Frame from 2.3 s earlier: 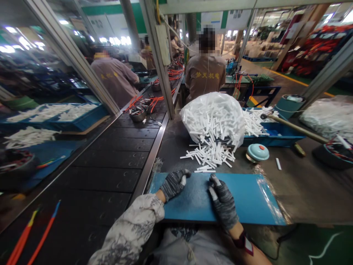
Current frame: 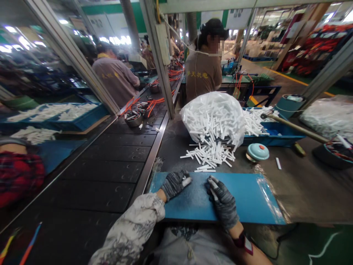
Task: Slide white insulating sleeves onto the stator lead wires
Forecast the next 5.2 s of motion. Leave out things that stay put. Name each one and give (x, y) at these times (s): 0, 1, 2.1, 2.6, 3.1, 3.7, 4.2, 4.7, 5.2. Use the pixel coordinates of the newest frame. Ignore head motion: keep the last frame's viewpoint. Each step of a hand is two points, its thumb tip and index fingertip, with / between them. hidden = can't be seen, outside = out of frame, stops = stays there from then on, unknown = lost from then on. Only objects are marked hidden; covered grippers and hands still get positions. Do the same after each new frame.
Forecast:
right hand: (213, 189)/(207, 180) (211, 190)/(205, 182) (208, 192)/(203, 187) (205, 194)/(203, 191) (206, 193)/(204, 184) stops

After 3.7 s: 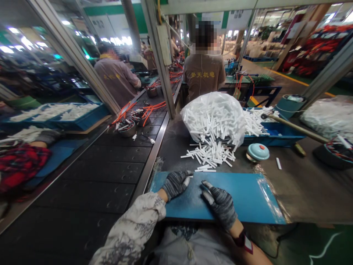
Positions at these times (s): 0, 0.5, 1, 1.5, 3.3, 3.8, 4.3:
right hand: (205, 191)/(203, 182) (205, 192)/(202, 184) (205, 192)/(201, 184) (205, 192)/(202, 184) (208, 189)/(207, 178) (207, 183)/(214, 168) (216, 181)/(218, 168)

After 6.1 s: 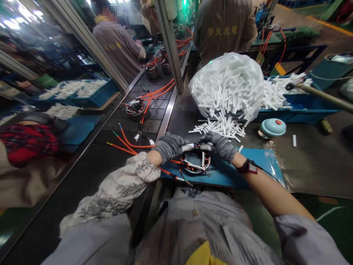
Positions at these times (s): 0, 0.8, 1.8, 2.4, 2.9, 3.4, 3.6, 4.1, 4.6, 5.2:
stator with orange lead wires: (195, 159) (195, 153) (194, 147) (195, 148) (190, 155) (192, 154) (191, 154) (191, 157) (175, 165) (126, 149)
white insulating sleeve: (189, 147) (181, 143) (181, 143) (181, 143) (181, 143) (181, 143) (181, 143) (181, 143) (172, 151) (109, 150)
white insulating sleeve: hidden (233, 150) (208, 151) (209, 150) (210, 152) (210, 152) (210, 152) (210, 152) (197, 150) (133, 131)
white insulating sleeve: hidden hidden hidden hidden (237, 138) (217, 161) (207, 168) (206, 172) (204, 171) (148, 136)
right hand: (197, 147)/(196, 145) (235, 150)/(232, 148) (210, 147)/(212, 159) (212, 142)/(208, 141) (233, 140)/(234, 135) (218, 161)/(214, 161) (211, 170)/(206, 165) (223, 155)/(215, 162) (228, 162)/(226, 159) (228, 163)/(226, 160)

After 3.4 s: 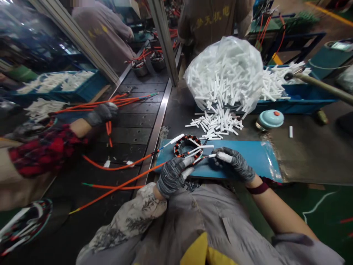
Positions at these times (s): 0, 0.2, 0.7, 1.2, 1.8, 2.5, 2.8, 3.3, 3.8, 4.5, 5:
stator with orange lead wires: (188, 149) (187, 150) (187, 153) (169, 163) (113, 146) (19, 129) stops
white insulating sleeve: (177, 138) (177, 138) (177, 138) (167, 147) (96, 148) outside stops
white insulating sleeve: (207, 146) (207, 146) (207, 146) (194, 145) (123, 126) (39, 105) stops
white insulating sleeve: (214, 155) (204, 162) (204, 167) (202, 166) (140, 132) (53, 112) stops
left hand: (191, 167)/(193, 159) (189, 168)/(195, 161) (190, 174)/(192, 155) (186, 169)/(186, 153) (144, 143)/(133, 137) unknown
right hand: (215, 156)/(212, 155) (209, 165)/(204, 159) (220, 149)/(212, 156) (226, 155)/(223, 153) (225, 157)/(223, 153) (210, 157)/(209, 152) stops

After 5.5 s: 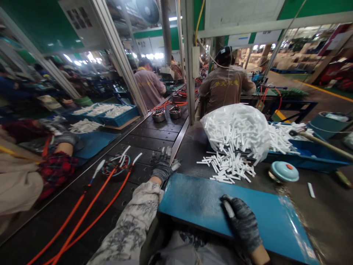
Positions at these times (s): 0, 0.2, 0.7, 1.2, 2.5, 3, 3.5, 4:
left hand: (177, 163)/(172, 150) (179, 167)/(175, 156) (178, 166)/(175, 154) (176, 161)/(169, 148) (170, 157)/(165, 150) (169, 157)/(164, 150) (172, 159)/(167, 150) (174, 160)/(171, 151)

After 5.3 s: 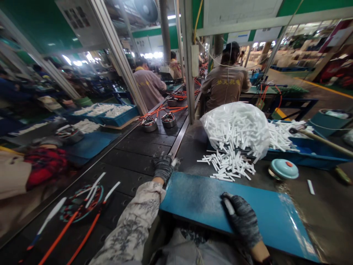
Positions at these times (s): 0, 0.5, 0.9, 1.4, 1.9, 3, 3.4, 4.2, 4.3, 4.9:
left hand: (175, 160)/(173, 155) (174, 159)/(171, 151) (175, 159)/(172, 152) (177, 161)/(173, 154) (177, 161)/(174, 156) (177, 161)/(175, 159) (177, 161)/(174, 156) (177, 162)/(174, 155) (177, 163)/(176, 156) (179, 168)/(179, 159)

